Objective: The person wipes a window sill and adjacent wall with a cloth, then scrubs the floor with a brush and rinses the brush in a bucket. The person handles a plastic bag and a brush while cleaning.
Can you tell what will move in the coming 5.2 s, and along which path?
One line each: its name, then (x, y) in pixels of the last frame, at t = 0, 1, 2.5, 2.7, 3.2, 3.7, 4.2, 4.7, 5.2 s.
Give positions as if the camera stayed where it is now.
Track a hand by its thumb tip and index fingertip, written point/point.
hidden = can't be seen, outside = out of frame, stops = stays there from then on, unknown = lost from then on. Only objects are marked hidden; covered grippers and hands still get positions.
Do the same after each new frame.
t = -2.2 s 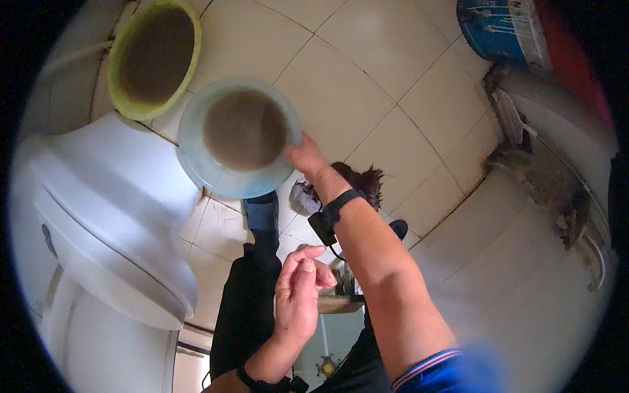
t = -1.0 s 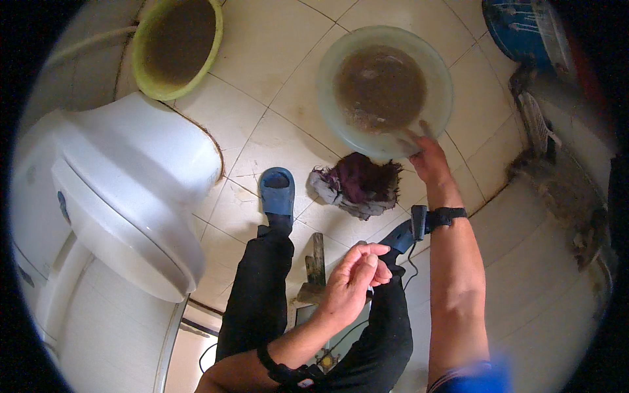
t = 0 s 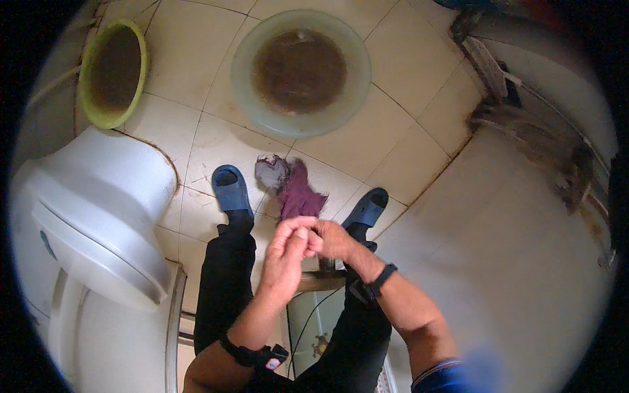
gray and purple rags: (293, 189) (300, 81) (297, 83) (299, 79) (291, 81) (281, 98) (301, 91) (291, 77) (270, 93)
left hand: (301, 229)/(311, 220) (262, 102)/(277, 104) (276, 75)/(292, 74) (270, 71)/(269, 70) (274, 81)/(281, 90) (264, 86)/(287, 89) (275, 73)/(286, 74) (264, 79)/(278, 85) (259, 86)/(274, 86)
right hand: (306, 240)/(311, 231) (326, 109)/(319, 93) (306, 58)/(310, 67) (332, 65)/(340, 64) (299, 97)/(304, 85) (271, 120)/(282, 116) (305, 63)/(317, 69) (287, 103)/(295, 93) (269, 91)/(279, 87)

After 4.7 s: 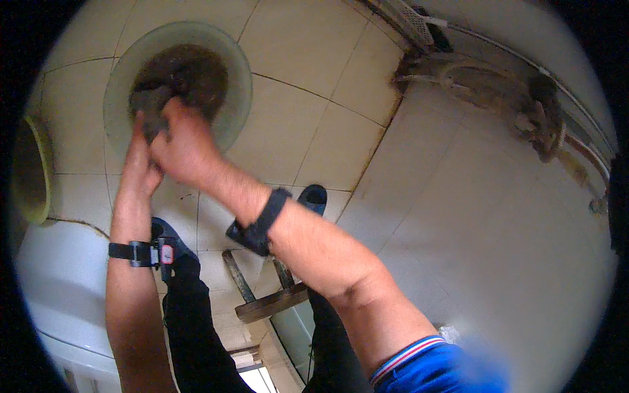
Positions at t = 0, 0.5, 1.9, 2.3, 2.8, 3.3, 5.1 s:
gray and purple rags: (153, 106) (138, 133) (160, 150) (166, 153) (181, 121) (156, 143) (179, 237)
left hand: (142, 116)/(164, 114) (138, 127)/(155, 118) (125, 102)/(157, 93) (140, 90)/(164, 78) (137, 104)/(161, 88) (103, 118)/(141, 97) (141, 267)/(149, 192)
right hand: (165, 135)/(172, 119) (132, 135)/(145, 123) (168, 135)/(159, 128) (164, 117)/(166, 116) (189, 98)/(205, 84) (163, 155)/(191, 107) (172, 41)/(180, 73)

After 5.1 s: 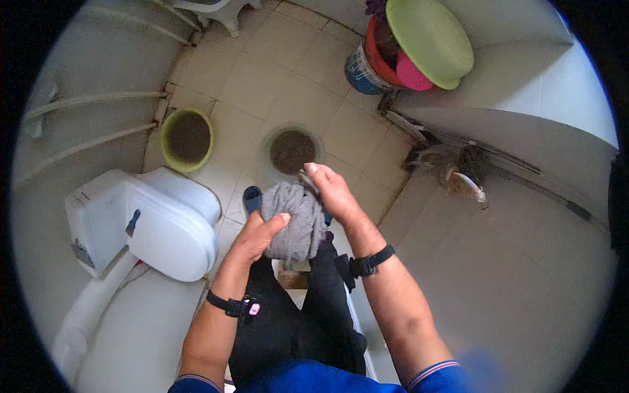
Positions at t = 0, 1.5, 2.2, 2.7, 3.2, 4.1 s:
gray and purple rags: (293, 218) (281, 226) (279, 232) (274, 229) (272, 225) (264, 219)
left hand: (285, 217)/(288, 203) (247, 190)/(267, 188) (268, 197)/(283, 187) (272, 194)/(285, 192) (269, 190)/(281, 191) (271, 190)/(279, 195)
right hand: (309, 167)/(306, 169) (282, 232)/(274, 219) (276, 232)/(268, 227) (273, 233)/(304, 200) (257, 248)/(301, 199) (262, 243)/(283, 211)

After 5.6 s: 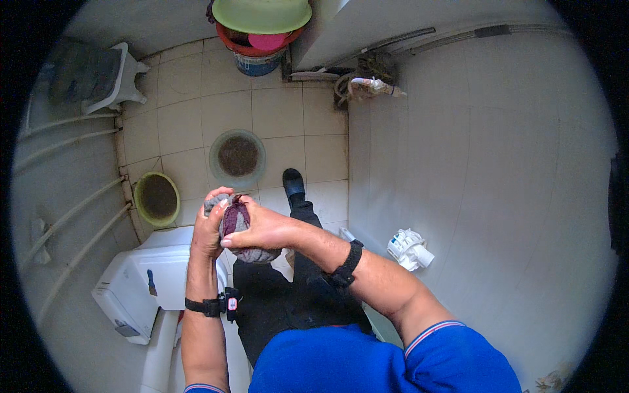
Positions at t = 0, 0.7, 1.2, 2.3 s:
gray and purple rags: (239, 224) (229, 205) (231, 203) (238, 199)
left hand: (226, 201)/(229, 191) (224, 182)/(231, 185) (226, 182)/(232, 190) (226, 189)/(235, 190)
right hand: (226, 245)/(235, 206) (229, 227)/(240, 186) (231, 225)/(241, 198) (237, 224)/(248, 177)

